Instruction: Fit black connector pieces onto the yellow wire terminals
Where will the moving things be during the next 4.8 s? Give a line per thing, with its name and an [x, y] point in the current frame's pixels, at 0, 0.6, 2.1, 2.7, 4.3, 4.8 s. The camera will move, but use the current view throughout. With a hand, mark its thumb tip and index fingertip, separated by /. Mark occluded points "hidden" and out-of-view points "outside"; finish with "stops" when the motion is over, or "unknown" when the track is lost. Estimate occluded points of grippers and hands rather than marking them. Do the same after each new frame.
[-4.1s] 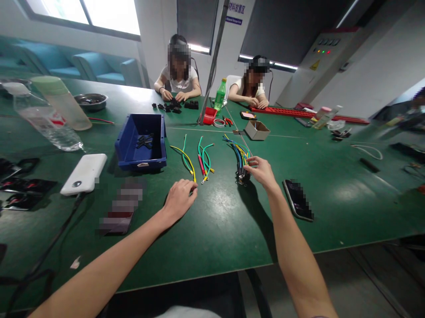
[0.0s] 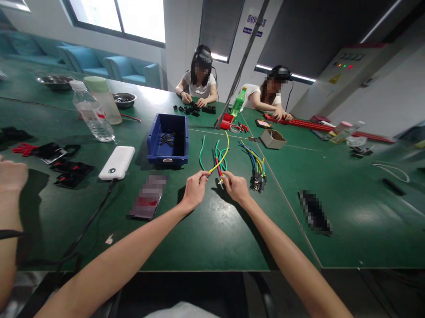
yellow wire with metal terminal: [224, 156] [242, 167] [241, 163] [240, 165] [233, 165] [233, 167]
left hand: [205, 177]/[211, 176] [214, 185]/[220, 182] [213, 185]/[215, 183] [211, 187]/[212, 185] [175, 142]/[178, 134] [175, 150]/[177, 146]
right hand: [223, 177]/[222, 174] [237, 167]/[233, 168] [231, 168]/[227, 165] [226, 171]/[225, 166] [220, 176]/[220, 166] [220, 175]/[220, 167]

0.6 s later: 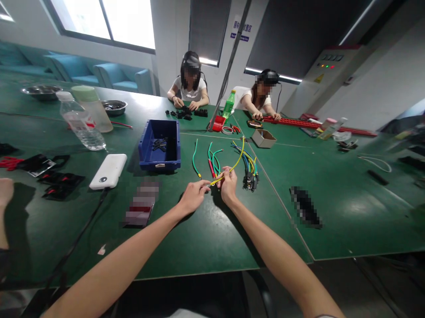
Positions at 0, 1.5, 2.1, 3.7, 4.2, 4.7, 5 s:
yellow wire with metal terminal: [233, 168] [232, 165] [231, 166] [224, 166] [225, 168] [225, 167] [229, 167]
black connector piece: hidden hidden hidden hidden hidden [171, 142] [195, 177]
left hand: [207, 187]/[213, 184] [206, 188]/[207, 186] [204, 190]/[205, 187] [166, 147]/[170, 139] [167, 155]/[170, 151] [171, 144]/[171, 139] [195, 180]/[196, 178]
right hand: [228, 168]/[224, 170] [222, 169]/[219, 167] [217, 173]/[216, 168] [212, 178]/[212, 168] [212, 177]/[212, 170] [212, 176]/[212, 172] [215, 175]/[215, 171]

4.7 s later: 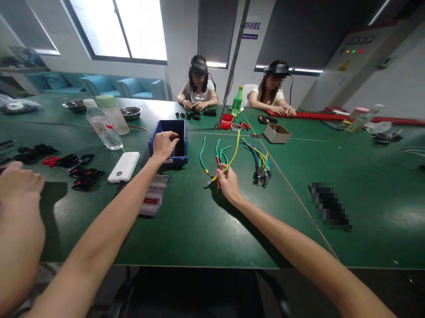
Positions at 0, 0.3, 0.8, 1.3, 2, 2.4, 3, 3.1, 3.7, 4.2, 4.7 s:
yellow wire with metal terminal: [232, 161] [235, 160] [238, 162] [239, 163] [242, 161] [240, 161] [240, 161] [239, 161] [239, 161] [237, 163] [240, 160]
black connector piece: [178, 138] [200, 170] [201, 185] stops
left hand: [178, 140]/[178, 136] [200, 172]/[201, 171] [204, 188]/[205, 186] stops
right hand: [218, 170]/[218, 166] [221, 169]/[221, 166] [224, 169]/[225, 170] [222, 171]/[225, 173] stops

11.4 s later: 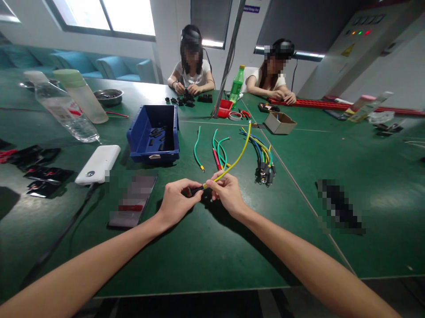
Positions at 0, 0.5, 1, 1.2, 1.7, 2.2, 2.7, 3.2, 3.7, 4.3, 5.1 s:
yellow wire with metal terminal: [240, 156] [238, 157] [240, 158] [238, 158] [240, 157] [244, 158] [239, 154] [241, 145] [235, 145] [252, 150] [275, 137]
black connector piece: [197, 189] [198, 188] [198, 187] [198, 186] [199, 187] [203, 183] [206, 183] [205, 184] [201, 183] [208, 190] [267, 172]
left hand: [202, 191]/[202, 187] [202, 191]/[204, 186] [202, 190]/[203, 186] [202, 190]/[204, 186] [202, 191]/[204, 186] [202, 191]/[203, 180] [204, 188]/[204, 182] [203, 190]/[205, 182] [200, 190]/[203, 184] [206, 199]/[214, 193] [203, 204]/[215, 202]
right hand: [208, 181]/[213, 181] [207, 181]/[211, 181] [209, 180]/[214, 180] [209, 180]/[214, 180] [207, 182]/[212, 181] [211, 177]/[216, 177] [214, 174]/[220, 159] [211, 177]/[226, 152] [205, 178]/[220, 152] [215, 185]/[234, 163] [267, 166]/[270, 154]

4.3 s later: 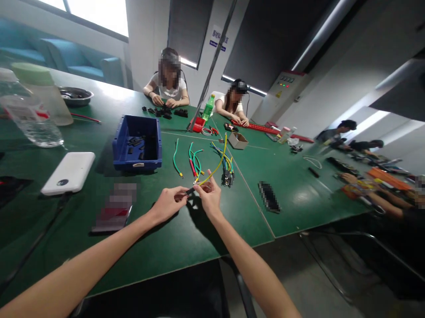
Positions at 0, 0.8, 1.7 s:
yellow wire with metal terminal: [220, 162] [234, 153] hidden
black connector piece: [190, 191] [230, 176] hidden
right hand: [195, 186]/[208, 170] [229, 172]/[231, 164] unknown

